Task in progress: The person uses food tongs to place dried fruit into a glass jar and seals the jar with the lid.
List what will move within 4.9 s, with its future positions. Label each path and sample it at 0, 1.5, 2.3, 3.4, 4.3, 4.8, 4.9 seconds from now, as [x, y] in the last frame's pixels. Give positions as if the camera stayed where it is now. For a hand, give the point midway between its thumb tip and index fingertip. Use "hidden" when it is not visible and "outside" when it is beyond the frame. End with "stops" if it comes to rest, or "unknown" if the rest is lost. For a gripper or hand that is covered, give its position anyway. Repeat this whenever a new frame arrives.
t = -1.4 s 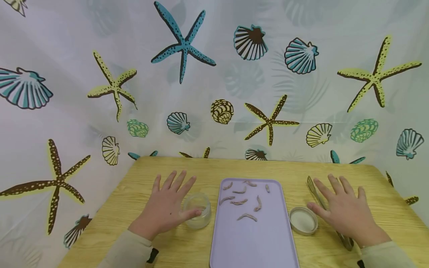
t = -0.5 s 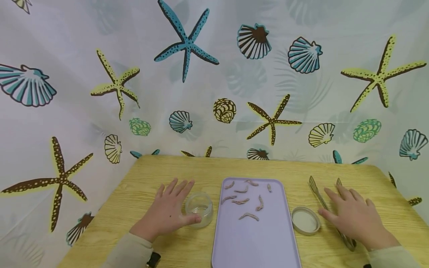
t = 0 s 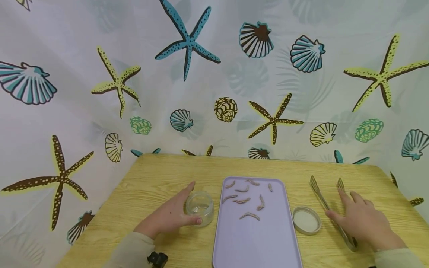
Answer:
metal food tongs: [331, 211] [334, 204] [315, 186] [282, 185] stops
right hand: [309, 193] [317, 203] [302, 187] [273, 185] [268, 187] stops

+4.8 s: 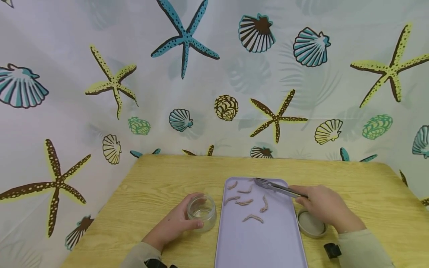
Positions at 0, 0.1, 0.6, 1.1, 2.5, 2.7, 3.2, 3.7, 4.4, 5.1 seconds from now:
metal food tongs: [284, 188] [284, 189] [284, 187] [279, 188] [250, 200] [245, 203] [242, 208] [244, 206] [250, 202] [261, 194]
dried fruit strip: [257, 181] [257, 181] [256, 179] [249, 179] [211, 193] [206, 197] [203, 212] hidden hidden hidden
right hand: [273, 189] [273, 188] [274, 187] [269, 187] [248, 197] [244, 199] [239, 204] [241, 202] [245, 198] [255, 192]

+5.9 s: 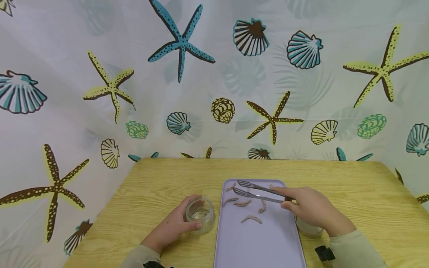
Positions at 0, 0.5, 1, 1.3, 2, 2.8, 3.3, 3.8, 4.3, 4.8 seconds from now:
metal food tongs: [265, 194] [267, 195] [268, 194] [269, 194] [269, 193] [266, 190] [263, 190] [257, 192] [248, 198] [241, 204]
dried fruit strip: [244, 193] [244, 193] [244, 193] [244, 190] [243, 187] [238, 182] [232, 181] [223, 184] [211, 190] [204, 199]
right hand: [258, 191] [261, 192] [261, 193] [261, 192] [261, 191] [259, 189] [258, 189] [254, 191] [246, 195] [241, 200]

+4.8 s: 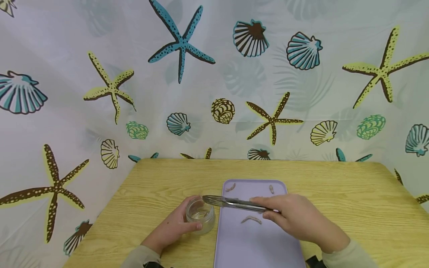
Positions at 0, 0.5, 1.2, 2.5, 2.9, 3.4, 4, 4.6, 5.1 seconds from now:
metal food tongs: [241, 205] [238, 209] [237, 209] [245, 202] [249, 200] [253, 198] [259, 200] stops
right hand: [241, 200] [236, 203] [235, 204] [242, 199] [244, 197] [247, 196] [252, 196] stops

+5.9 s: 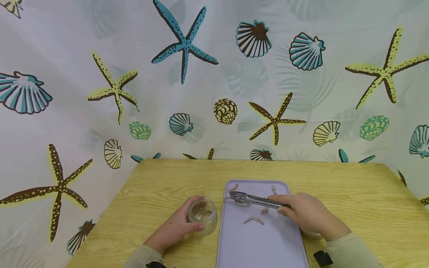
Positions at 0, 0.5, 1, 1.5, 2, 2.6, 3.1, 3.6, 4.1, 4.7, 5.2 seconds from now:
metal food tongs: [261, 201] [260, 201] [259, 198] [256, 199] [263, 201] [264, 198] [237, 201] [230, 206] [240, 200] [255, 192] [260, 195]
dried fruit strip: [231, 198] [227, 197] [224, 194] [219, 195] [230, 199] [232, 203] stops
dried fruit strip: [243, 203] [241, 201] [238, 198] [233, 199] [242, 201] [240, 196] [211, 196] [204, 213] hidden hidden hidden
right hand: [255, 197] [254, 197] [254, 196] [251, 196] [257, 197] [257, 194] [236, 199] [227, 202] [237, 197] [249, 190] [253, 192]

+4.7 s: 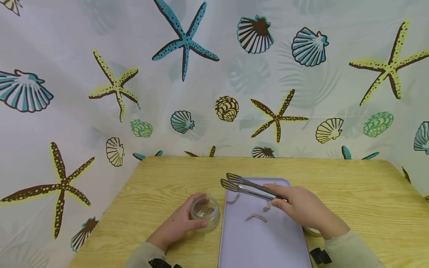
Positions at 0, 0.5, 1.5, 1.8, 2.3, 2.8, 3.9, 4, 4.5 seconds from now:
metal food tongs: [257, 190] [262, 193] [263, 195] [263, 193] [260, 190] [254, 193] [247, 200] [248, 198] [261, 186]
dried fruit strip: [234, 199] [234, 199] [234, 191] [233, 187] [226, 181] [216, 185] hidden hidden hidden
right hand: [250, 187] [254, 190] [257, 192] [258, 189] [255, 188] [250, 191] [243, 196] [244, 195] [255, 185]

